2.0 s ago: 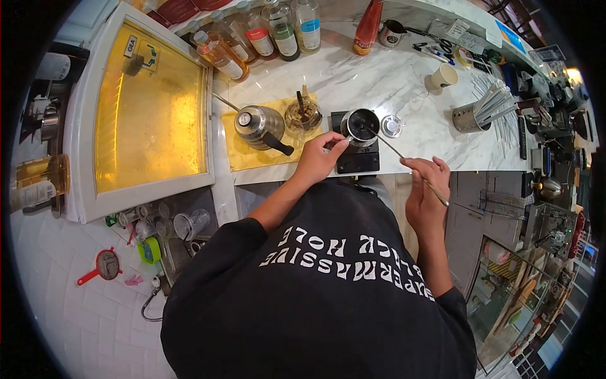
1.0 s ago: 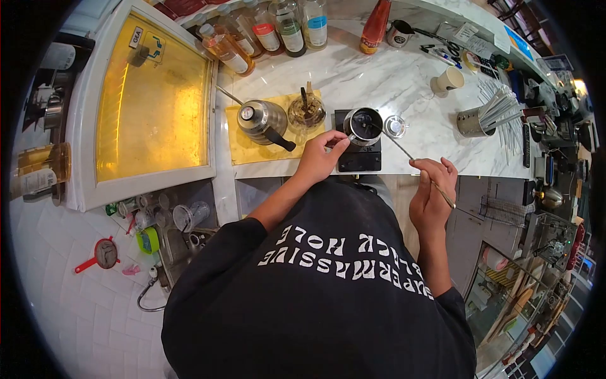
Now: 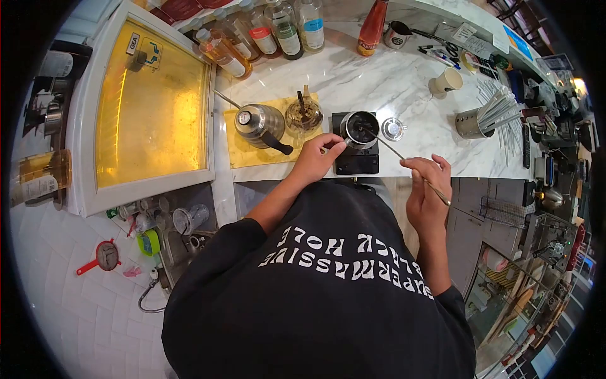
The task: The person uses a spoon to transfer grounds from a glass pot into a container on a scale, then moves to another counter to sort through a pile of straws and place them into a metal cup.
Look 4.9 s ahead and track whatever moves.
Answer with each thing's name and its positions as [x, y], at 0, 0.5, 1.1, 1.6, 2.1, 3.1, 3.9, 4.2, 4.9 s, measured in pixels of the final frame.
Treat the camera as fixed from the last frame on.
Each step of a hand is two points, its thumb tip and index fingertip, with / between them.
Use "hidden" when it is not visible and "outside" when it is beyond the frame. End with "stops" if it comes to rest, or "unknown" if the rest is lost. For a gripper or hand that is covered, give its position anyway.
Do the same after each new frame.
long metal bar spoon: [405, 161] [410, 154] [408, 153] [409, 158] [411, 153] [402, 160] [406, 164] [410, 167] [447, 143]
right hand: [415, 168]/[408, 163] [418, 161]/[412, 157] [414, 160]/[409, 156] [418, 162]/[411, 159] [419, 160]/[413, 156] [411, 169]/[405, 162] [416, 175]/[411, 168] [421, 177]/[415, 170] [489, 171]/[476, 160]

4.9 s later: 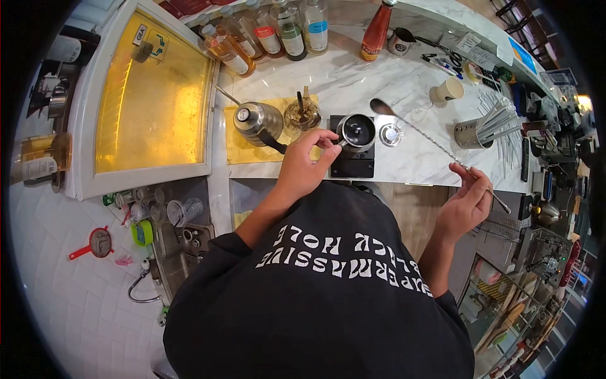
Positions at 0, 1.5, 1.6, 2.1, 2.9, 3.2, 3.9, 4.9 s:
long metal bar spoon: [441, 150] [420, 55] [424, 44] stops
round metal dripper lid: [390, 135] [390, 135] [390, 135] [388, 140] [402, 172] [392, 136] [351, 130] [359, 130]
left hand: [337, 150]/[335, 138] [320, 153]/[314, 148] [321, 153]/[316, 149] [324, 169]/[322, 167] [323, 180]/[322, 175] [325, 177]/[323, 171] [315, 177]/[313, 170] [413, 212]/[413, 203]
right hand: [483, 181]/[471, 169] [425, 65]/[433, 58] [421, 75]/[428, 67] [384, 155]/[385, 135] [409, 173]/[407, 164] [396, 148]/[396, 130] [350, 146]/[345, 124] [440, 220]/[452, 204]

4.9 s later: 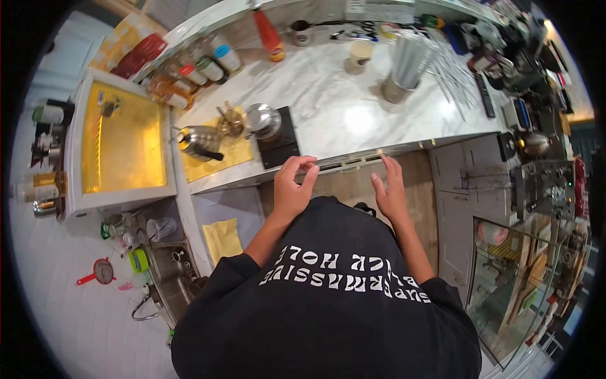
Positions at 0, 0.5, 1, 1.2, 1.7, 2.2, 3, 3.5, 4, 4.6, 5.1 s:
paper-wrapped straw: hidden hidden hidden hidden [462, 86] [469, 66] hidden hidden hidden hidden hidden
paper-wrapped straw: hidden hidden hidden hidden [438, 78] [448, 74] [408, 49] hidden hidden hidden hidden
paper-wrapped straw: hidden hidden hidden hidden hidden hidden hidden hidden [442, 73] [471, 60] [453, 69]
left hand: [316, 169]/[314, 160] [403, 178]/[400, 168] [435, 135]/[429, 126] [441, 119]/[433, 111] [440, 81]/[430, 81] [453, 83]/[449, 84] [417, 56]/[411, 54] [416, 91]/[404, 81] [443, 95]/[435, 89] [448, 79]/[442, 82] [442, 91]/[437, 92]
right hand: [373, 176]/[383, 156] [434, 189]/[438, 176] [461, 133]/[464, 129] [464, 111]/[467, 110] [468, 101]/[469, 103] [471, 84]/[471, 83] [432, 76]/[433, 68] [451, 87]/[451, 84] [448, 83]/[449, 85] [475, 72]/[474, 73] [456, 84]/[455, 82]

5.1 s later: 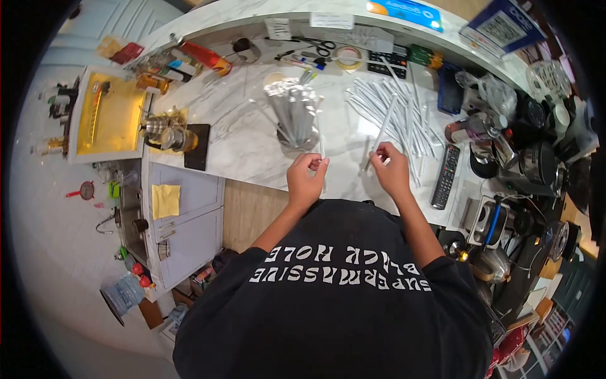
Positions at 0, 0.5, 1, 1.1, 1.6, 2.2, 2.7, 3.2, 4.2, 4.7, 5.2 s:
paper-wrapped straw: [382, 133] [311, 114] hidden hidden hidden hidden hidden hidden hidden hidden hidden
paper-wrapped straw: [322, 142] [241, 141] hidden hidden hidden hidden hidden hidden hidden hidden hidden
paper-wrapped straw: hidden hidden hidden hidden hidden hidden hidden hidden [431, 140] [424, 145] [354, 133]
paper-wrapped straw: hidden hidden hidden hidden hidden hidden hidden hidden [386, 158] [356, 156] [250, 169]
left hand: [327, 160]/[321, 159] [249, 152]/[245, 152] [276, 133]/[270, 126] [275, 138]/[269, 129] [276, 124]/[272, 114] [277, 123]/[273, 121] [278, 129]/[270, 121] [313, 167]/[308, 158] [389, 151]/[375, 150] [356, 163]/[352, 160] [259, 170]/[255, 167]
right hand: [371, 154]/[377, 150] [297, 133]/[304, 127] [323, 158]/[333, 153] [326, 155]/[335, 151] [301, 118]/[313, 114] [297, 127]/[302, 126] [306, 138]/[321, 121] [404, 154]/[410, 153] [431, 154]/[431, 153] [419, 152]/[424, 147] [341, 139]/[348, 135]

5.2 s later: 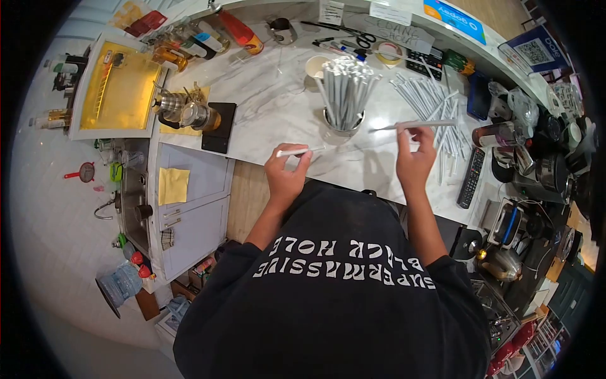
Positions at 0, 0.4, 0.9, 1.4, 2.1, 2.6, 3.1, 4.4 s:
paper-wrapped straw: [299, 151] [291, 111] hidden hidden hidden hidden hidden hidden
left hand: [308, 153]/[305, 149] [301, 117]/[297, 113] [326, 115]/[321, 102] [317, 108]/[309, 95] [330, 110]/[324, 89] [336, 99]/[327, 94] [322, 134]/[312, 110] [409, 142]/[404, 138]
right hand: [400, 129]/[406, 127] [365, 128]/[373, 117] [376, 115]/[387, 107] [362, 106]/[367, 108] [349, 109]/[383, 87] [357, 101]/[362, 92] [398, 141]/[412, 130] [453, 145]/[453, 148]

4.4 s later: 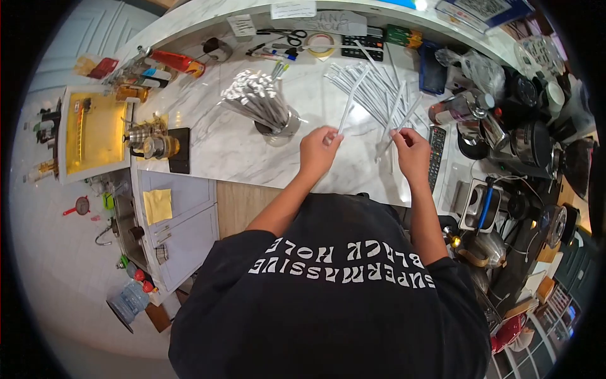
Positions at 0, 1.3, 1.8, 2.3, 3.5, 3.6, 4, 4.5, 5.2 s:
paper-wrapped straw: hidden hidden [393, 113] [414, 118] [328, 106] [312, 93] hidden hidden hidden
paper-wrapped straw: hidden hidden hidden hidden [263, 155] [246, 154] [218, 134] hidden hidden
left hand: [341, 137]/[336, 134] [256, 136]/[244, 123] [288, 151]/[282, 140] [352, 150]/[346, 141] [273, 163]/[269, 161] [258, 161]/[254, 159] [231, 141]/[228, 139] [238, 134]/[231, 120] [245, 152]/[239, 142]
right hand: [393, 132]/[395, 134] [319, 134]/[328, 131] [386, 134]/[395, 134] [407, 135]/[410, 137] [308, 127]/[315, 119] [283, 117]/[289, 107] [291, 138]/[303, 125] [294, 132]/[308, 122] [298, 131]/[311, 126]

